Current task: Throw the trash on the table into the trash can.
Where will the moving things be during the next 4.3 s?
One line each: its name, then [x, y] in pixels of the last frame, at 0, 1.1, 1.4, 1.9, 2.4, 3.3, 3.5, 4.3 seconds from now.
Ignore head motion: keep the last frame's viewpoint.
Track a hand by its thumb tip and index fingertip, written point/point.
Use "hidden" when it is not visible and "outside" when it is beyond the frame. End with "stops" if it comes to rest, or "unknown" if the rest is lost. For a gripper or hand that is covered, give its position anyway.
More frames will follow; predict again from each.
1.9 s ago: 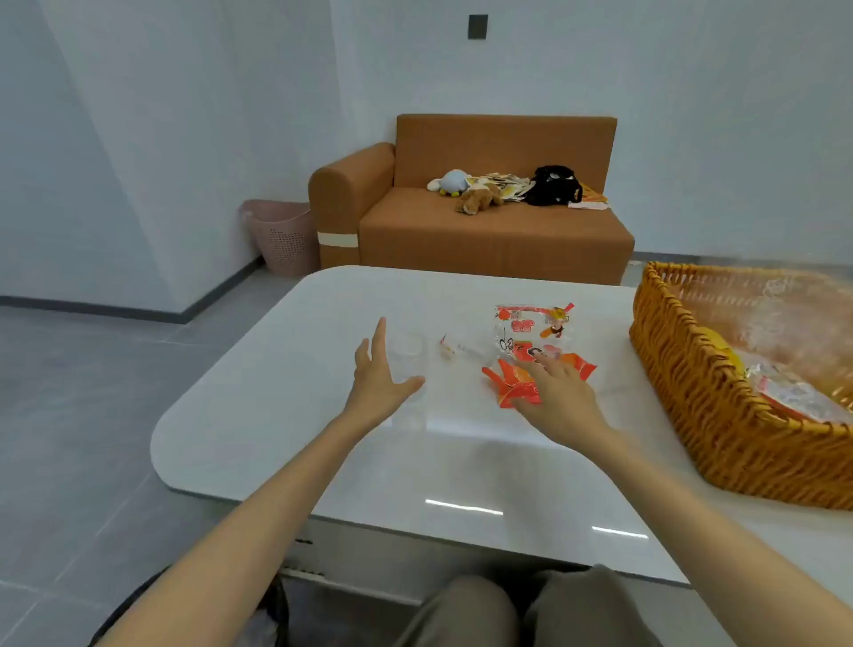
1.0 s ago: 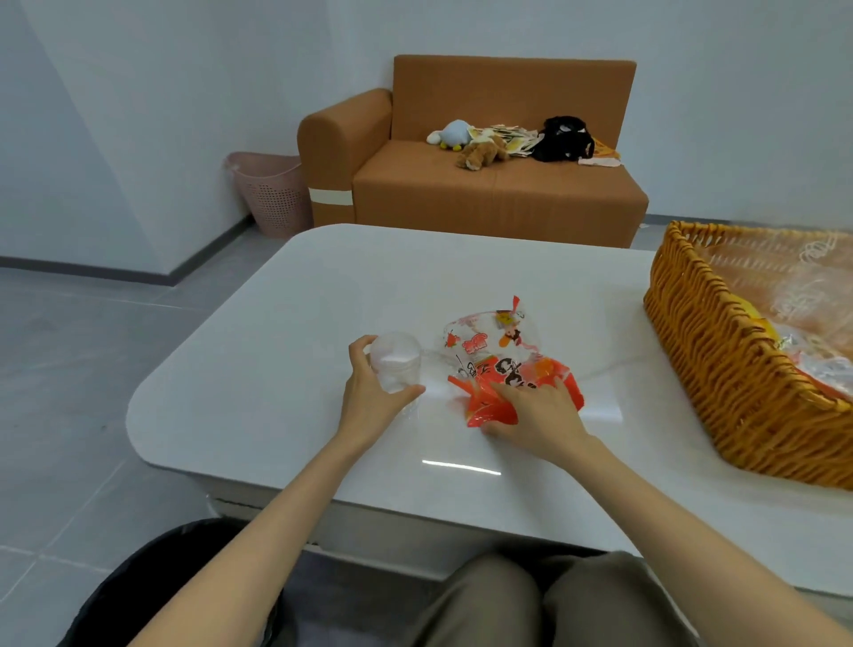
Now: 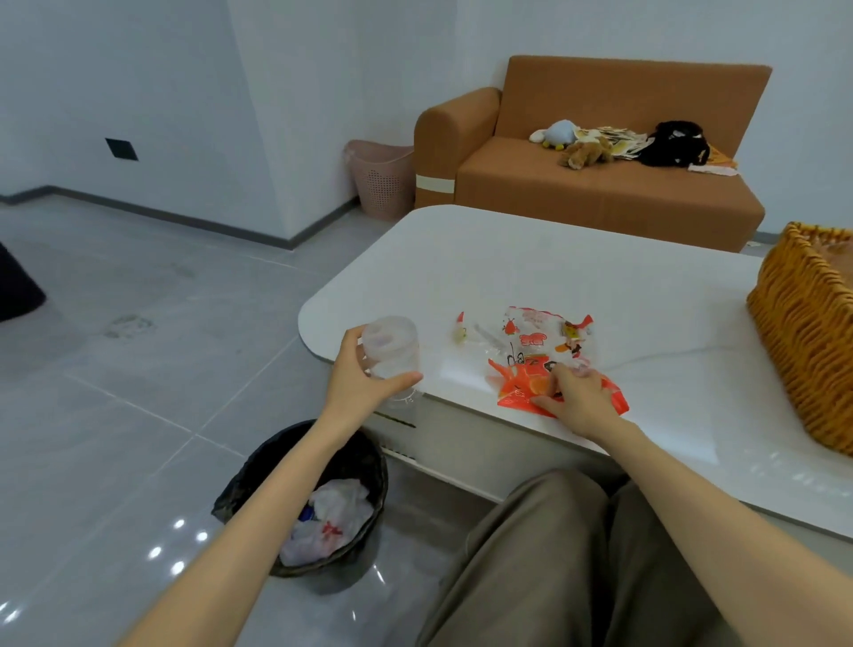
clear plastic cup: [392, 352] [274, 474] hidden hidden hidden hidden hidden hidden
red and clear snack wrapper: [544, 360] [317, 436] [327, 446] [332, 465] [323, 481] [332, 508] stops
left hand: [418, 376]/[382, 330] [298, 491]/[267, 455] [301, 501]/[268, 475] [336, 473]/[321, 426] [317, 491]/[325, 441] [331, 545]/[313, 480] [332, 544]/[312, 480] [337, 524]/[337, 495]
right hand: [531, 397]/[551, 394] [334, 463]/[331, 451] [347, 474]/[340, 460] [349, 479]/[333, 481] [340, 475]/[323, 469] [369, 493]/[370, 448] [369, 494]/[369, 450] [378, 493]/[373, 463]

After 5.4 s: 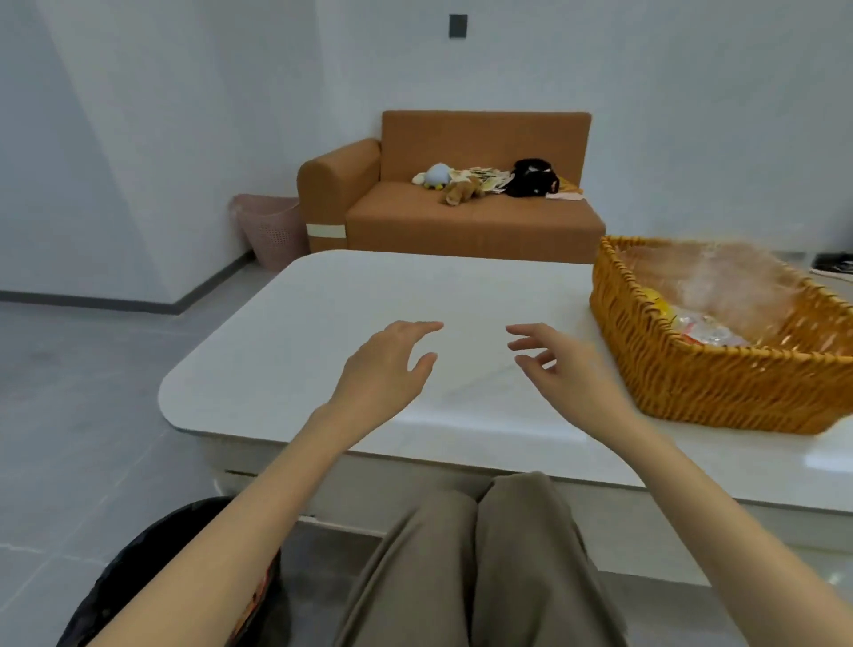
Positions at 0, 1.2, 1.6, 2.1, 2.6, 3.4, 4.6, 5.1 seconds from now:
yellow and white bread bag: [690, 323] [665, 304] [697, 253] [608, 190] [414, 302] [321, 396] [151, 585] [211, 590]
left hand: [434, 348]/[442, 314] [671, 322]/[660, 297] [636, 305]/[634, 267] [539, 221]/[488, 191] [401, 275]/[398, 268] [338, 369]/[340, 293] [143, 570]/[131, 559] [207, 585]/[207, 567]
right hand: [520, 354]/[507, 325] [670, 328]/[666, 308] [713, 255]/[702, 263] [613, 143]/[600, 150] [456, 274]/[515, 185] [376, 344]/[392, 341] [234, 561]/[232, 541] [250, 587]/[253, 535]

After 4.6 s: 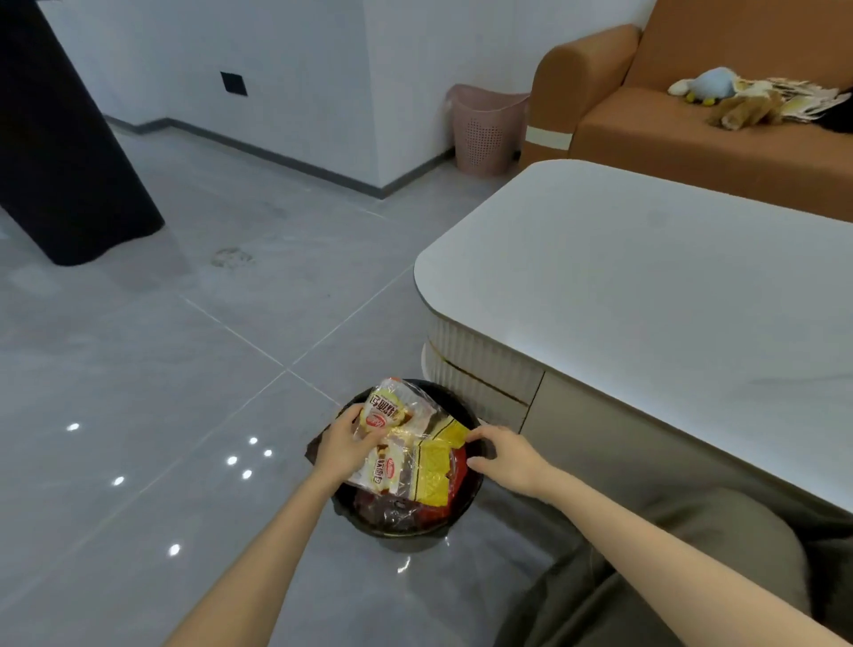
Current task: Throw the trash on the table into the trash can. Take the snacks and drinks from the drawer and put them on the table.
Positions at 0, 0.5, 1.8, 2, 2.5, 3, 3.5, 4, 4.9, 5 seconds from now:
yellow and white bread bag: [407, 447] [426, 465] [413, 457] [419, 458] [471, 509] hidden hidden hidden hidden hidden
white table drawer: [660, 460] [660, 460] [660, 460] [660, 460] [660, 460] [660, 460] [660, 460] [717, 543] outside outside
left hand: [390, 426]/[380, 412] [419, 457]/[418, 440] [438, 461]/[430, 427] [448, 442]/[444, 410] [583, 389]/[593, 347] outside [778, 513]/[789, 479] [769, 527]/[782, 482] [690, 526]/[687, 472] [666, 549]/[671, 484]
right hand: [467, 456]/[462, 435] [462, 479]/[465, 433] [476, 453]/[476, 424] [499, 442]/[494, 415] [670, 440]/[642, 404] outside [797, 592]/[776, 549] [787, 610]/[767, 573] [768, 608]/[755, 534] [765, 604]/[751, 534]

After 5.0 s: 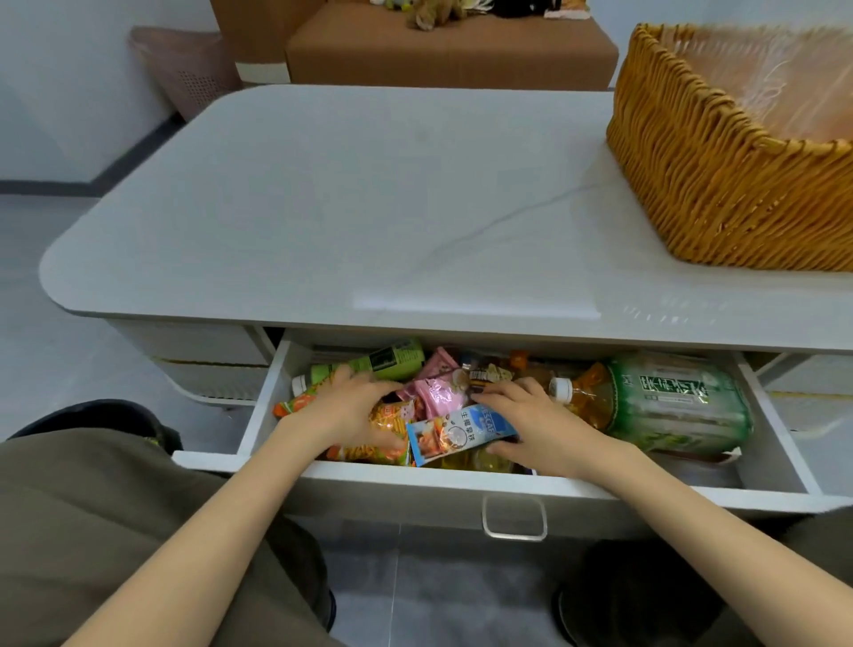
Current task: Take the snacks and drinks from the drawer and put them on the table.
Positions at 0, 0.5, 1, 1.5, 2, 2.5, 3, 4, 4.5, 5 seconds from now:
orange snack bag: [382, 430] [396, 396] [404, 274] [400, 276] [400, 276] [400, 276] [400, 276] [398, 268] [406, 239] [406, 239]
blue snack packet: [460, 431] [478, 380] [530, 282] [507, 240] stops
pink snack packets: [437, 388] [437, 388] [437, 388] [443, 396] [449, 407] [456, 408] [482, 357] [320, 243] stops
clear packet of brown snack: [486, 380] [486, 380] [486, 380] [483, 390] [485, 395] [495, 360] [540, 278] [476, 242] [471, 223] [471, 223]
left hand: [404, 439]/[405, 376] [404, 432]/[411, 372] [405, 289]/[378, 234] [449, 412]/[455, 366] [438, 404]/[443, 376] [444, 407]/[435, 383] [461, 360]/[453, 357] [390, 301]/[392, 255] [408, 291]/[410, 241] [427, 447]/[449, 406]
right hand: [485, 439]/[467, 387] [495, 389]/[493, 385] [551, 315]/[549, 274] [494, 432]/[469, 373] [491, 410]/[468, 374] [523, 365]/[493, 328] [578, 302]/[561, 258] [462, 312]/[452, 277] [471, 333]/[471, 324] [470, 459]/[450, 425]

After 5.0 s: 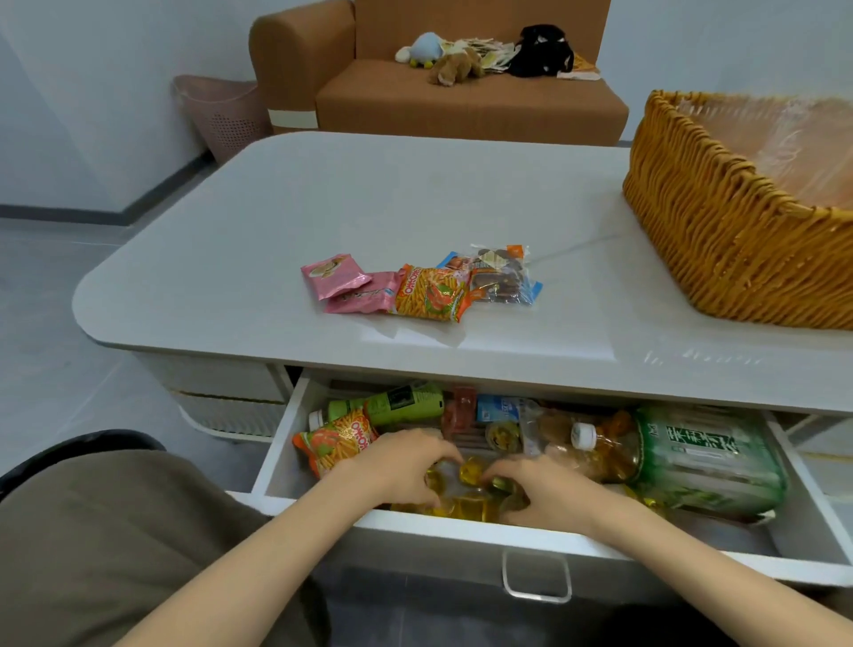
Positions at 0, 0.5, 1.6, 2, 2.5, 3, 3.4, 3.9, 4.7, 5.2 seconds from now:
pair of yellow jelly cups: [446, 494] [432, 518] [454, 473] [452, 349] [433, 328] [440, 329] [445, 317] [443, 300] stops
yellow and green jelly cups: [486, 491] [476, 501] [516, 435] [575, 333] [549, 327] [543, 328] [522, 317] [523, 298] stops
yellow jelly cup: hidden hidden hidden [478, 480] [478, 480] [478, 480] [478, 480] [478, 480] [474, 478] [466, 467]
left hand: [445, 497]/[469, 452] [434, 529]/[444, 484] [468, 477]/[474, 456] [466, 356]/[471, 326] [441, 332]/[447, 305] [448, 350]/[447, 310] [476, 355]/[481, 316] [466, 351]/[476, 301] [482, 493]/[490, 450] [475, 470]/[474, 445]
right hand: [491, 512]/[469, 473] [475, 538]/[467, 506] [507, 438]/[502, 433] [560, 332]/[562, 305] [548, 340]/[556, 294] [543, 353]/[553, 326] [525, 354]/[513, 329] [523, 343]/[513, 320] [496, 491]/[507, 467] [500, 489]/[509, 476]

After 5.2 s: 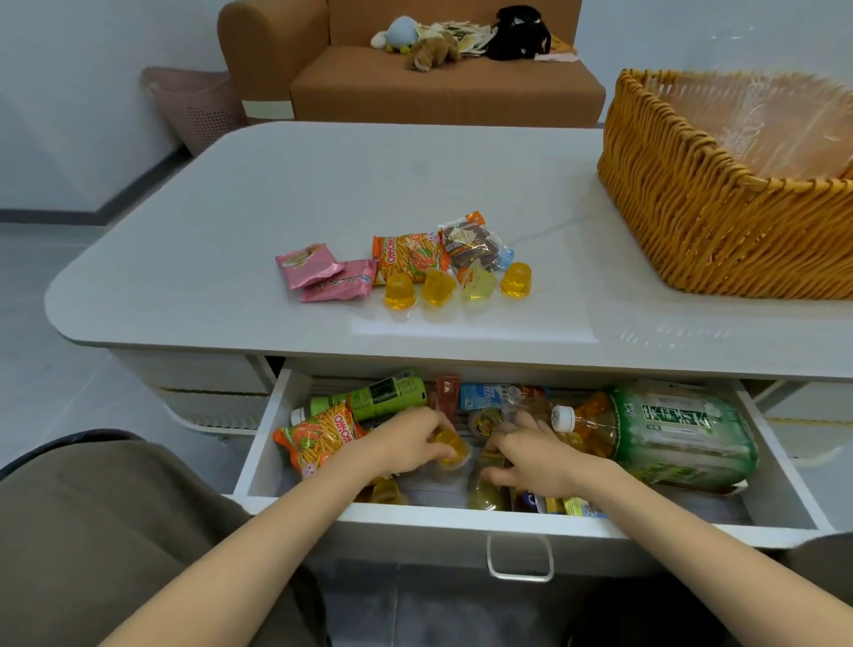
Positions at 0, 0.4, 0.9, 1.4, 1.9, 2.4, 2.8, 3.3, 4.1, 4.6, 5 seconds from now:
orange snack bag: [408, 256] [408, 256] [408, 256] [408, 256] [408, 256] [387, 226] [387, 205] stops
blue snack packet: [504, 256] [504, 256] [504, 256] [504, 256] [504, 256] [494, 254] [496, 231] stops
pink snack packets: [324, 273] [324, 273] [324, 273] [324, 273] [324, 273] [319, 269] [315, 261] [273, 257] stops
clear packet of brown snack: [469, 241] [469, 241] [469, 241] [469, 241] [469, 241] [458, 226] [464, 205] [459, 209] stops
pair of yellow jelly cups: [418, 289] [418, 289] [418, 289] [418, 289] [418, 289] [404, 262] [410, 232] stops
yellow jelly cup: [449, 448] [406, 409] [413, 369] [386, 314] [393, 305] [394, 288] [409, 255] [401, 254] stops
pair of pale green jelly cups: [489, 451] [483, 423] [481, 434] [484, 313] [460, 305] [443, 269] [447, 259] [451, 246] stops
orange snack bag: [320, 439] [320, 439] [320, 439] [320, 439] [320, 439] [320, 439] [320, 439] [320, 439] [336, 458] [346, 354] [330, 290]
orange and blue snack bag: [361, 474] [361, 474] [361, 474] [361, 474] [361, 474] [361, 474] [361, 474] [361, 474] [370, 490] [395, 409] [425, 303]
left hand: [458, 451]/[457, 428] [414, 412]/[418, 386] [415, 373]/[420, 349] [393, 317]/[395, 299] [403, 312]/[390, 266] [322, 296]/[325, 253] [337, 292]/[337, 250] [315, 348]/[318, 341] [338, 465]/[339, 410] [343, 359]/[349, 333] [324, 300]/[301, 264]
right hand: [482, 468]/[492, 455] [475, 427]/[478, 397] [471, 428]/[481, 422] [461, 306]/[472, 308] [440, 322]/[466, 264] [374, 293]/[384, 249] [394, 260]/[400, 214] [364, 392]/[367, 390] [359, 508]/[369, 444] [391, 433]/[400, 378] [429, 307]/[442, 265]

